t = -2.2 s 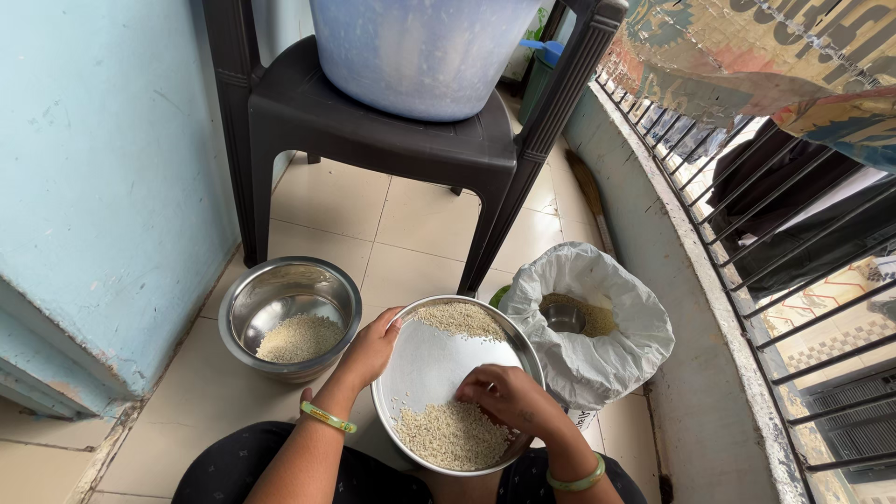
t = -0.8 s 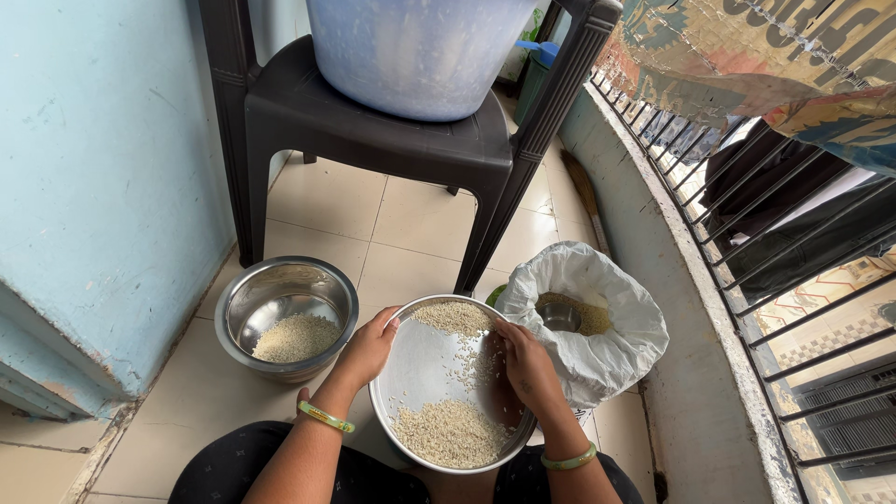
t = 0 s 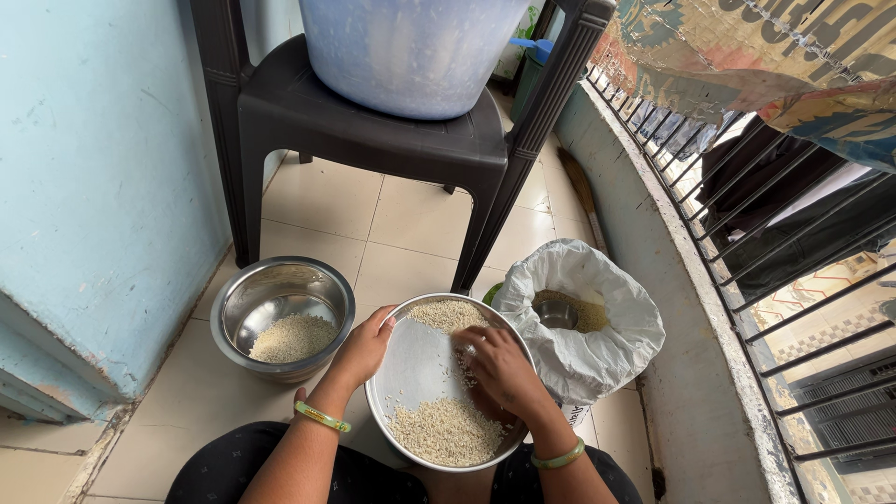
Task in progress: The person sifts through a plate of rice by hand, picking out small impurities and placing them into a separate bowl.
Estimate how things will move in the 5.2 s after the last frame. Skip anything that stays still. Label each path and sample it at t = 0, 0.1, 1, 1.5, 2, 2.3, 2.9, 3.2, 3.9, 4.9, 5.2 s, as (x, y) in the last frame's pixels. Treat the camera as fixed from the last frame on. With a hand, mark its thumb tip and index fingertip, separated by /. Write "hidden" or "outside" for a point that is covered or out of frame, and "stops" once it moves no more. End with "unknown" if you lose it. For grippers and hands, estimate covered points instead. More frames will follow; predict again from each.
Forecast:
right hand: (467, 357)/(459, 334) (460, 378)/(449, 364) (505, 334)/(494, 320) (503, 356)/(482, 335) (497, 357)/(479, 336) (479, 371)/(459, 365) (484, 358)/(461, 342) (483, 360)/(458, 341) (469, 360)/(441, 355) (435, 365)/(424, 331) (421, 386)/(412, 341)

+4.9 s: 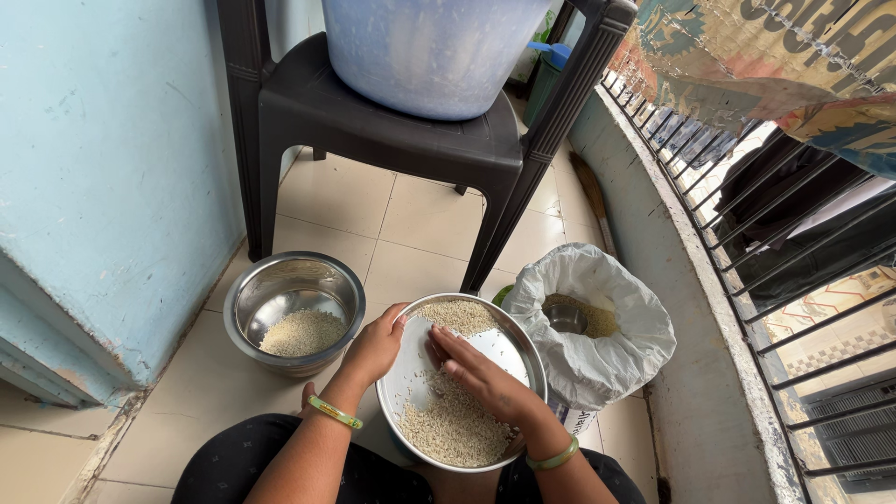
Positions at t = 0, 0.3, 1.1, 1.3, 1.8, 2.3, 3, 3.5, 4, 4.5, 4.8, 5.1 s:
right hand: (446, 364)/(435, 330) (431, 384)/(423, 339) (520, 365)/(514, 355) (487, 408)/(480, 402) (499, 385)/(484, 383) (489, 404)/(480, 404) (519, 373)/(522, 370) (510, 378)/(507, 385) (505, 354)/(489, 323) (500, 354)/(494, 348) (484, 359)/(483, 353) (474, 359)/(478, 355)

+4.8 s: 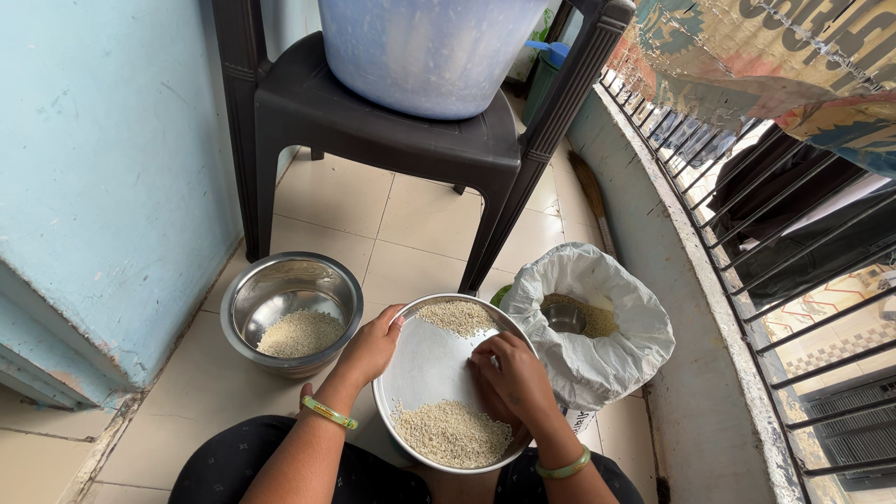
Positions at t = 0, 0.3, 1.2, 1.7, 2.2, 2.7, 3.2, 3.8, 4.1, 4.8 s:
right hand: (481, 359)/(481, 353) (471, 359)/(476, 356) (547, 316)/(542, 308) (477, 344)/(466, 328) (502, 332)/(498, 324) (505, 332)/(497, 321) (479, 361)/(465, 345) (491, 342)/(483, 334) (476, 356)/(474, 349) (473, 375)/(472, 370)

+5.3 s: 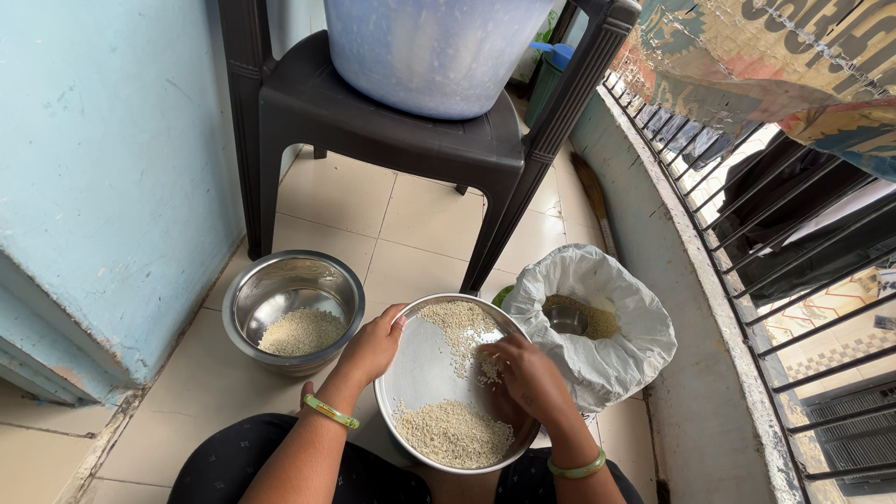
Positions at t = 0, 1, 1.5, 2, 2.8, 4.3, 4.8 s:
right hand: (499, 358)/(483, 348) (506, 341)/(490, 315) (509, 337)/(497, 317) (492, 345)/(490, 318) (444, 409)/(417, 376) (411, 407)/(404, 356) (485, 353)/(477, 339)

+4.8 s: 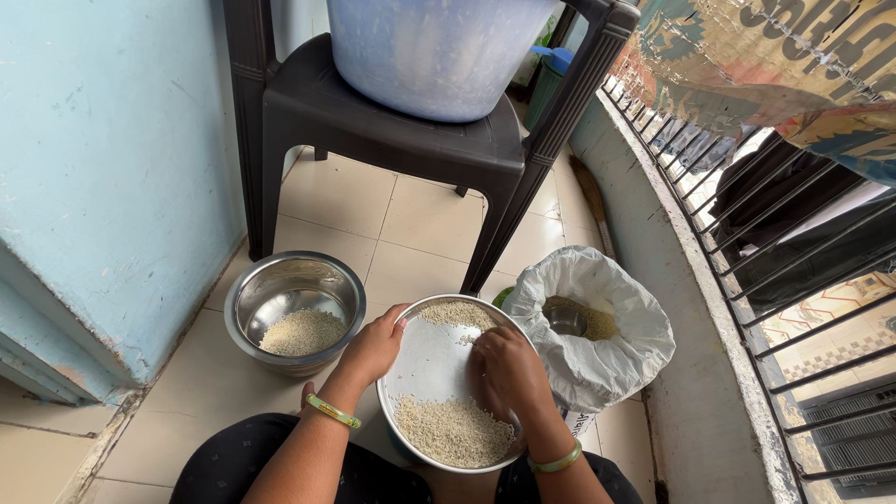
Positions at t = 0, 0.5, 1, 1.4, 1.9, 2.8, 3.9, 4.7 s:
right hand: (485, 354)/(478, 340) (500, 334)/(494, 323) (508, 337)/(496, 327) (504, 350)/(486, 338) (504, 336)/(496, 315) (501, 330)/(497, 321) (521, 355)/(506, 334) (500, 370)/(486, 372)

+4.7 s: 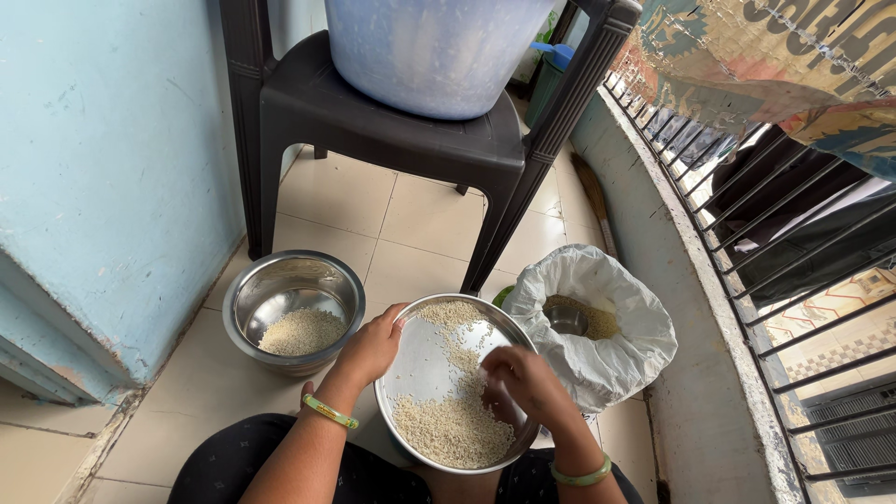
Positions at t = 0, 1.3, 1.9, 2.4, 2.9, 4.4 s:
right hand: (500, 369)/(486, 371) (452, 394)/(441, 348) (433, 411)/(430, 354) (470, 355)/(461, 321) (442, 343)/(428, 321) (469, 351)/(471, 345)

